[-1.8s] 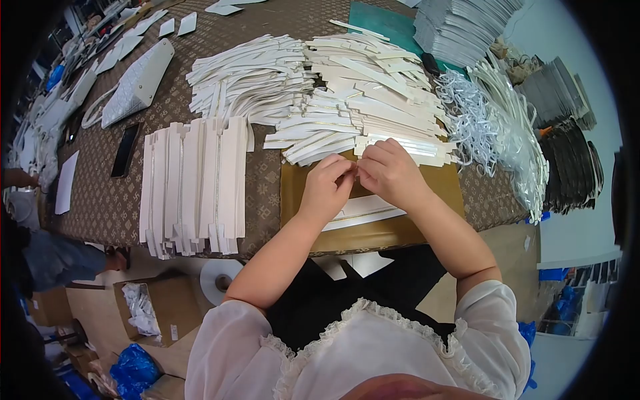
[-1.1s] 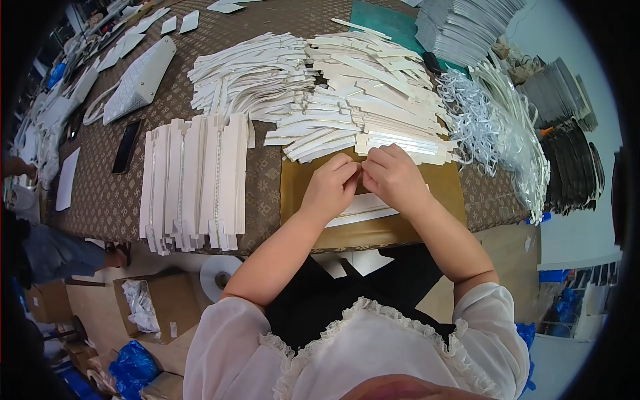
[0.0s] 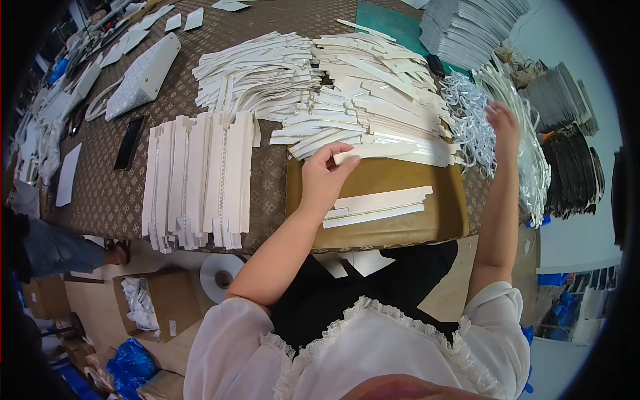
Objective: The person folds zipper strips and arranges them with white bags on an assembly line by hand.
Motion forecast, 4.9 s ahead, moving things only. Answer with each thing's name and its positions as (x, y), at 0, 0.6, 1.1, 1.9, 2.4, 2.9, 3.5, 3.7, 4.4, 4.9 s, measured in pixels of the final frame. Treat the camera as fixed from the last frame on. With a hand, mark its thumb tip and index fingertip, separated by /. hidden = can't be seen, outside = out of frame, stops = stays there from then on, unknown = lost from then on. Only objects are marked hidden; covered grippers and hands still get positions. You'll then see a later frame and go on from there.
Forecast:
cream notched strip: (375, 151) (415, 188) (414, 224) (404, 218) (409, 212) (406, 213) (407, 213) (408, 212) (401, 214) (392, 219)
left hand: (354, 158)/(351, 149) (401, 182)/(399, 174) (382, 229)/(385, 220) (382, 220)/(384, 211) (377, 219)/(393, 212) (380, 216)/(392, 209) (382, 216)/(393, 208) (383, 216)/(393, 209) (375, 217)/(376, 208) (358, 224)/(356, 217)
right hand: (498, 108)/(494, 102) (413, 185)/(414, 169) (444, 219)/(448, 210) (432, 222)/(432, 213) unknown

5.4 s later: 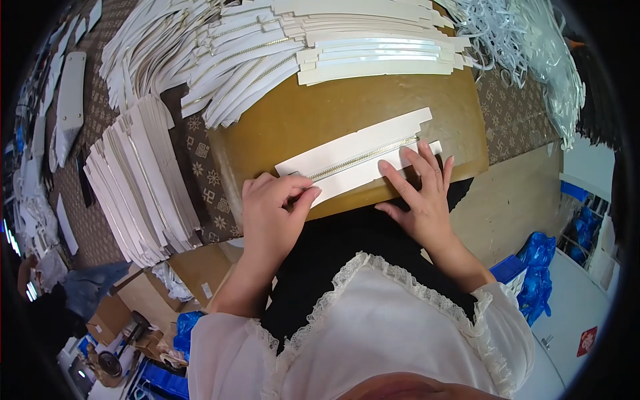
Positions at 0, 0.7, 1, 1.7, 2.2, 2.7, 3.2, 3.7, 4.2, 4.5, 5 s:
white zipper with cream strip: (358, 154) (358, 154) (358, 154) (358, 154) (358, 154) (357, 151) (458, 123) (342, 144) stops
cream notched strip: (365, 173) (363, 172) (359, 172) (362, 172) (362, 172) (368, 181) (471, 156) (345, 176) (339, 178) stops
cream notched strip: hidden hidden hidden hidden hidden hidden hidden (372, 72) (317, 96) (309, 101) (282, 106)
left hand: (313, 192)/(307, 187) (296, 204)/(286, 197) (294, 208)/(281, 207) (323, 223)/(326, 210) (318, 215)/(314, 215) (312, 224)/(309, 222) (317, 267)/(301, 203) (284, 204)/(258, 164) (300, 119)/(285, 94) (300, 105)/(301, 97) (279, 110)/(278, 102)
right hand: (387, 207)/(382, 166) (346, 225)/(330, 195) (344, 223)/(324, 196) (342, 222)/(325, 195) (419, 179)/(416, 148) (374, 229)/(361, 223) (430, 180)/(430, 150) (359, 88)/(354, 69) (337, 89)/(336, 82) (324, 100)/(322, 93) (295, 111)/(294, 114)

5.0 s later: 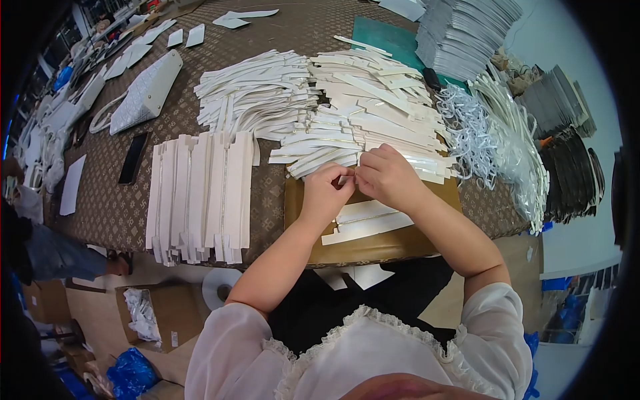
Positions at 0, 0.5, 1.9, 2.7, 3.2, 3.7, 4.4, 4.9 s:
cream notched strip: (356, 174) (373, 152) (401, 232) (388, 232) (386, 232) (384, 230) (387, 233) (390, 234)
left hand: (352, 177)/(352, 173) (340, 166)/(340, 164) (337, 258)/(331, 238) (332, 253)/(328, 242) (330, 253)/(328, 241) (333, 255)/(329, 242) (339, 278)/(340, 249) (336, 269)/(338, 244)
right hand: (363, 178)/(365, 178) (437, 130)/(431, 133) (401, 233)/(401, 222) (357, 238)/(365, 229) (356, 238)/(364, 228) unknown

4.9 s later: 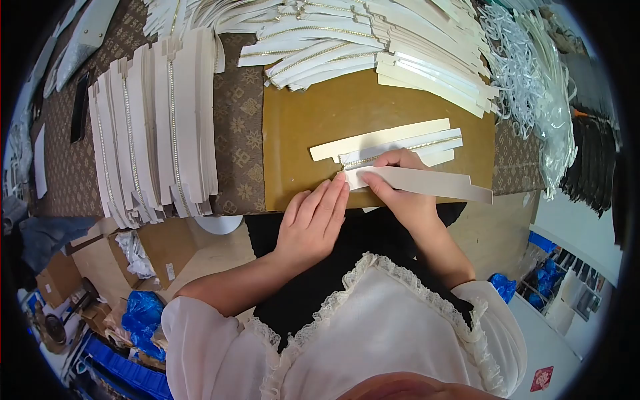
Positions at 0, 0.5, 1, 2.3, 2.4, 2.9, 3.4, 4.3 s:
cream notched strip: (414, 180) (414, 184) (405, 169) (402, 167) (402, 166) (382, 172) (380, 171) (367, 166)
left hand: (335, 216)/(342, 186) (346, 216)/(349, 193) (341, 212)/(354, 189) (359, 212)/(379, 177) (360, 210)/(380, 176) (411, 204)/(426, 167) (415, 207)/(430, 166) (434, 196)/(438, 154)
right hand: (367, 177)/(379, 166) (373, 175)/(383, 165) (421, 166)/(432, 155) (446, 158)/(451, 160) (445, 157)/(450, 159) (448, 160)/(454, 160) (451, 160)/(458, 161) (444, 173)/(449, 146)

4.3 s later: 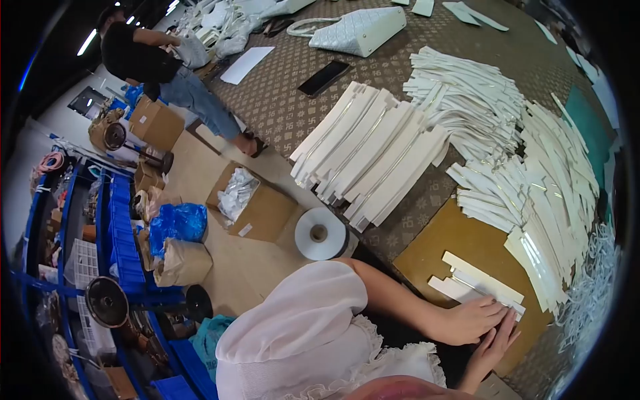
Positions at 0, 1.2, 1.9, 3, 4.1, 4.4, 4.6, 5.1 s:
white zipper with cream strip: (476, 285) (486, 288) (471, 303) (459, 292) (472, 306) (481, 303) stops
cream notched strip: (458, 292) (477, 297) hidden hidden hidden hidden hidden hidden
cream notched strip: hidden hidden hidden hidden (532, 285) (526, 264) (522, 258) (516, 256)
left hand: (477, 342)/(502, 314) (438, 295)/(443, 280) (479, 285)/(485, 276) (480, 275)/(485, 268) (452, 281)/(465, 262) (453, 274)/(463, 261) (484, 267)/(494, 252) (512, 253)/(512, 247)
right hand: (495, 329)/(511, 313) (498, 319)/(525, 307) (485, 305)/(498, 282) (477, 286)/(482, 275) (479, 310)/(485, 293) (523, 257)/(530, 251) (523, 258)/(530, 254) (520, 261)/(524, 258)

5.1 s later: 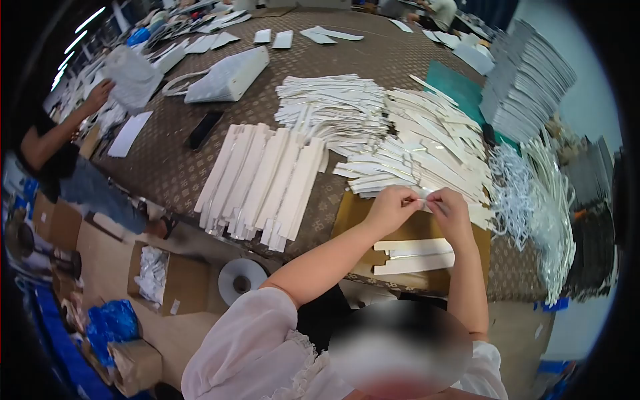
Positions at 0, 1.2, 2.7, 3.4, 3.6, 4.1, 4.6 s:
cream notched strip: (423, 203) (416, 198) (436, 181) (438, 188) (437, 194) (438, 202) (447, 204)
left hand: (418, 204)/(416, 200) (413, 206)/(413, 203) (407, 194)/(405, 180) (410, 212)/(412, 197) (412, 216)/(417, 204) (414, 225)/(421, 213) (417, 222)/(423, 211)
right hand: (429, 205)/(431, 201) (424, 203)/(425, 201) (514, 227)/(514, 226) (531, 224)/(527, 223) (530, 228)/(526, 226) (529, 230)/(522, 235) (531, 249)/(525, 243)

